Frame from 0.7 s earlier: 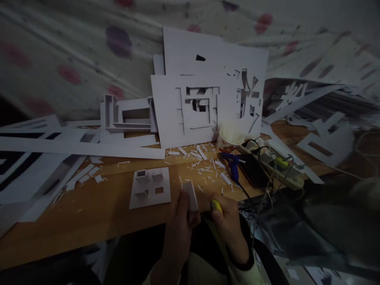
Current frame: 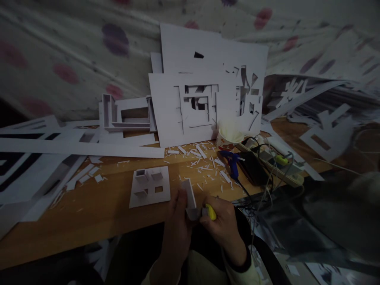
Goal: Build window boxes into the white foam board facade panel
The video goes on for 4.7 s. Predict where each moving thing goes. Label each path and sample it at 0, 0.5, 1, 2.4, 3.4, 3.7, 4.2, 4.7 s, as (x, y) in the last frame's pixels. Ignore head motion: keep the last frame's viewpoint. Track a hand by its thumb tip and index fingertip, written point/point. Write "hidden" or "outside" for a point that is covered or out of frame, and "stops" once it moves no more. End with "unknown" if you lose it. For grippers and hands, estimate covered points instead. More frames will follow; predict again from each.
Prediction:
small white foam board piece: (189, 196) (191, 200) (193, 199) (203, 204) (140, 179) stops
yellow utility knife: (210, 212) (214, 201) (212, 213) (221, 184) (214, 181) stops
left hand: (188, 188)/(188, 189) (189, 192)/(191, 206) (190, 191)/(192, 192) (201, 197)/(200, 213) (131, 178)/(136, 176) (133, 183)/(140, 179) stops
right hand: (200, 219)/(206, 217) (208, 206)/(212, 209) (203, 224)/(207, 217) (219, 177)/(217, 189) (170, 203)/(161, 198) stops

